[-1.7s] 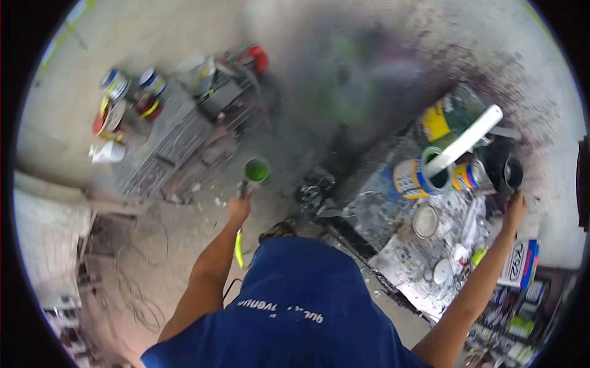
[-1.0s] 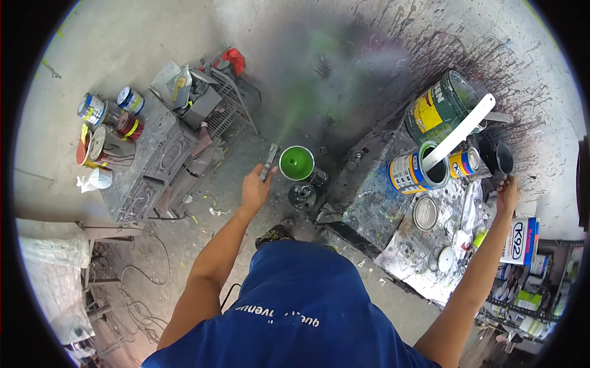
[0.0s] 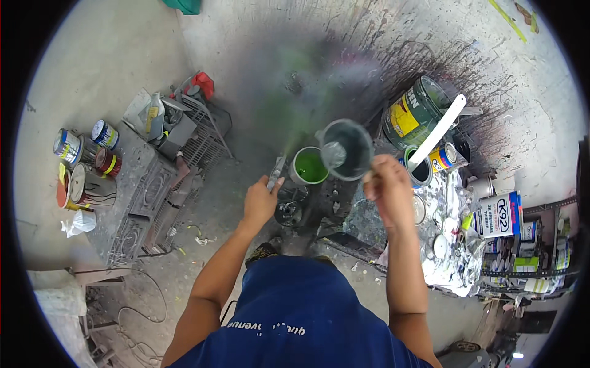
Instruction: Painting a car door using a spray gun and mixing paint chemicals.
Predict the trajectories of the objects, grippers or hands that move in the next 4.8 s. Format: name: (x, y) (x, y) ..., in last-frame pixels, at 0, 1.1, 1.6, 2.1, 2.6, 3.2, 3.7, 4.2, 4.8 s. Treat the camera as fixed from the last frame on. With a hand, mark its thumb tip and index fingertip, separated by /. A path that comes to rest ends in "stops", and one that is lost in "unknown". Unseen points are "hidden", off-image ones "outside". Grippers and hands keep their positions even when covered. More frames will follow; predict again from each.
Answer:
metal spray gun with paint cup: (297, 169) (284, 185) (275, 191) (267, 197) (268, 200) (270, 200) (272, 199) (274, 199) (282, 189)
dark paint strainer funnel: (346, 150) (325, 181) (301, 177) (281, 176) (282, 177) (287, 177) (290, 177) (293, 178) (310, 172)
long metal stirring stick: (438, 131) (438, 131) (435, 132) (448, 131) (449, 143) (449, 141) (456, 140) (452, 156) (449, 167)
air hose with yellow-taped end: (228, 308) hidden (259, 274) (266, 274) (268, 277) (268, 276) (266, 274) (265, 273) (259, 266)
left hand: (281, 180)/(269, 185) (287, 199)/(276, 201) (283, 201)/(273, 202) (275, 202)/(271, 207) (278, 203)/(273, 211) (281, 202)/(274, 209) (282, 203)/(274, 209) (283, 202)/(277, 207) (291, 195)/(281, 199)
right hand: (379, 160)/(373, 163) (356, 190)/(350, 199) (439, 130)/(440, 132) (439, 141)/(439, 144) (437, 154)/(435, 154) (438, 150)/(437, 153) (444, 149)/(442, 151) (446, 156)/(446, 151) (396, 194)/(433, 149)

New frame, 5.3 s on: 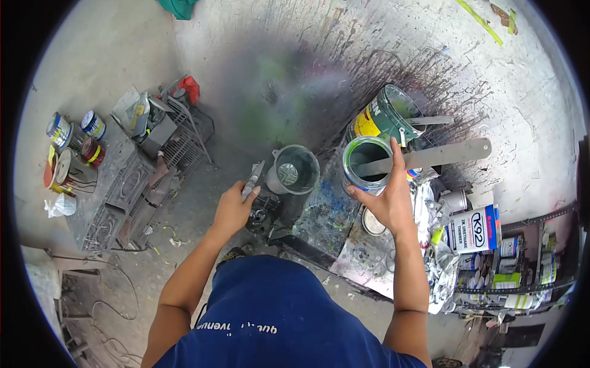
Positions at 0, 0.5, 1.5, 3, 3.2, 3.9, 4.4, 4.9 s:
metal spray gun with paint cup: (263, 179) (277, 178) (280, 178) (292, 174) (296, 174) (282, 170) (305, 163) (327, 146)
dark paint strainer funnel: (296, 169) (311, 168) (314, 168) (321, 165) (325, 165) (314, 161) (346, 145) (377, 126)
open blue and yellow paint can: (367, 167) (335, 160) (331, 154) (389, 154) (371, 167) (359, 182) stops
long metal stirring stick: (422, 157) (365, 130) (338, 125) (320, 117) (425, 104) (431, 187) stops
air hose with yellow-taped end: (200, 315) hidden hidden hidden hidden (230, 239) (235, 230) (238, 215)
left hand: (258, 189)/(247, 188) (262, 188)/(251, 191) (264, 189)/(254, 193) (280, 185)/(270, 188) (284, 186)/(274, 189) (280, 182)/(268, 187) (291, 172)/(277, 176) (308, 157)/(294, 161)
right hand: (354, 190)/(396, 138) (346, 191)/(335, 131) (349, 185)/(325, 124) (363, 169)/(347, 135) (365, 183)/(393, 114) (389, 195)/(398, 188) (370, 154)/(373, 171) (397, 139)/(399, 159)

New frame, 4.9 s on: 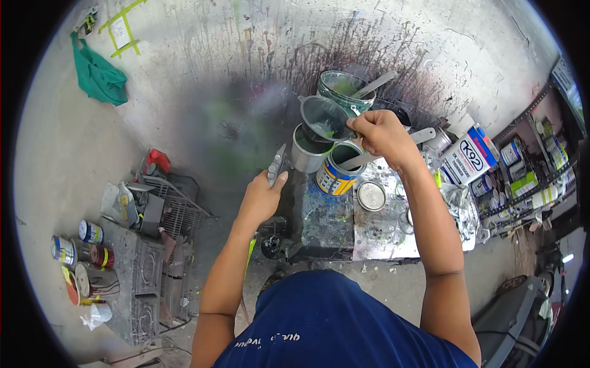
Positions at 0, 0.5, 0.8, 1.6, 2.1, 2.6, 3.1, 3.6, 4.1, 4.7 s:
metal spray gun with paint cup: (295, 156) (279, 174) (267, 209) (283, 312) outside outside outside outside outside hidden
dark paint strainer funnel: (325, 119) (339, 162) (339, 162) (339, 162) hidden hidden hidden hidden hidden hidden
round white spray cup lid: (411, 217) (413, 214) (414, 212) (314, 333) outside hidden outside hidden hidden hidden
air hose with yellow-taped end: (250, 253) (239, 275) (238, 299) outside outside outside outside outside outside outside
left hand: (284, 174)/(274, 183) (269, 194)/(263, 203) (261, 228)/(256, 232) (287, 328)/(275, 327) outside outside outside outside outside outside
right hand: (348, 120)/(359, 137) (382, 158)/(381, 178) (407, 213)/(417, 206) (321, 329)/(310, 314) outside outside outside outside outside unknown

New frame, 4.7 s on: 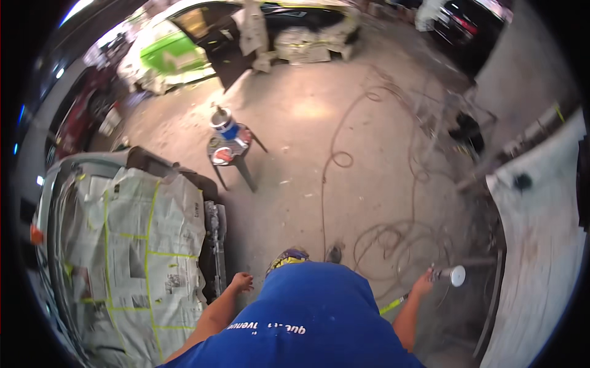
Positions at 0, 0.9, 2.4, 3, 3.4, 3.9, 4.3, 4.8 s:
metal spray gun with paint cup: (444, 274) (318, 80) (160, 75) (145, 69) (127, 67) (116, 65) (121, 67) (131, 70)
round white spray cup lid: (458, 275) (322, 69) (159, 70) (146, 63) (129, 61) (117, 59) (123, 62) (133, 65)
air hose with yellow-taped end: (392, 305) (306, 103) (182, 74) (153, 78) (132, 80) (126, 83) (127, 89) (127, 91)
left hand: (251, 276)/(251, 277) (272, 3)/(265, 13) (178, 112)/(181, 115) (151, 147)/(153, 149) (128, 98)/(130, 100) (138, 95)/(141, 96) (129, 101)/(131, 100) (131, 99)/(133, 100)
right hand: (428, 267)/(424, 275) (319, 90)/(323, 91) (160, 79)/(163, 80) (142, 75)/(146, 76) (125, 72)/(128, 74) (114, 70)/(116, 71) (117, 71)/(120, 71) (127, 74)/(128, 76)

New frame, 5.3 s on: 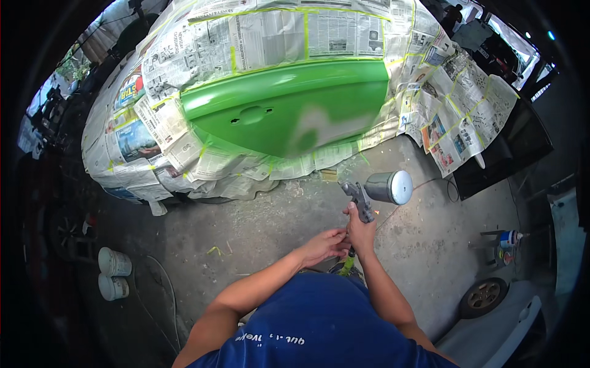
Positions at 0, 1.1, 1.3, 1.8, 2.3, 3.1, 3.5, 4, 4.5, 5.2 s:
metal spray gun with paint cup: (373, 191) (407, 155) (406, 154) (414, 156) (398, 154) (384, 159) (393, 160) (400, 163) (391, 164) (378, 167)
round white spray cup lid: (401, 187) (425, 148) (425, 148) (432, 152) (411, 150) (396, 154) (408, 156) (414, 161) (406, 159) (391, 159)
air hose with yellow-taped end: (347, 265) (397, 218) (396, 219) (396, 217) (393, 205) (376, 203) (379, 203) (382, 208) (379, 210) (372, 213)
left hand: (342, 234)/(351, 231) (388, 197)/(392, 198) (387, 197)/(390, 199) (387, 199)/(391, 205) (369, 221)/(367, 221) (371, 187)/(375, 185) (377, 185)/(381, 184) (383, 186)/(388, 186) (378, 189)/(383, 187) (367, 193)/(372, 189)
right hand: (353, 202)/(349, 210) (395, 164)/(391, 172) (394, 163)/(390, 172) (401, 162)/(397, 170) (388, 163)/(387, 169) (375, 166)/(372, 172) (383, 166)/(379, 171) (391, 167)/(388, 172) (382, 169)/(381, 172) (369, 174)/(368, 179)

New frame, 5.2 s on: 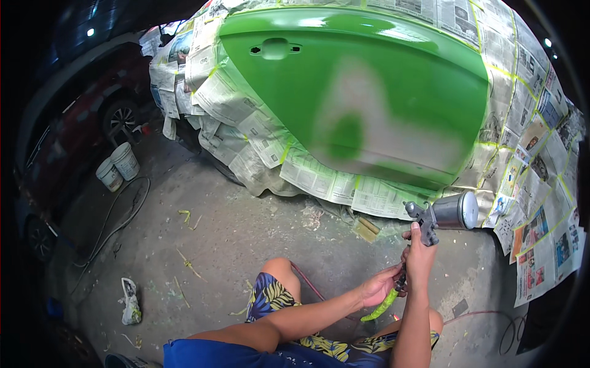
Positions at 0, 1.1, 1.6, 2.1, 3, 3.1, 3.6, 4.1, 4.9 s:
metal spray gun with paint cup: (439, 216) (435, 212) (438, 217) (435, 213) (453, 240) (448, 241) (452, 234) (433, 225) (450, 231)
round white spray cup lid: (469, 210) (464, 208) (466, 213) (464, 210) (474, 241) (468, 244) (469, 238) (451, 227) (467, 234)
air hose with yellow-taped end: (382, 306) (381, 302) (381, 306) (380, 301) (396, 298) (390, 294) (395, 282) (384, 276) (397, 276)
left hand: (397, 267)/(409, 267) (129, 308)/(68, 210) (120, 326)/(63, 269) (334, 210)/(335, 206) (414, 269)/(420, 272) (410, 267)/(414, 270) (415, 256)/(418, 260) (400, 249)/(403, 253) (270, 292)/(267, 273)
right hand: (417, 224)/(411, 235) (412, 221)/(406, 231) (412, 231)/(405, 242) (412, 221)/(405, 233) (438, 240)/(429, 248) (434, 240)/(425, 247) (437, 232)/(428, 238) (418, 225)/(410, 233) (436, 229)/(430, 235)

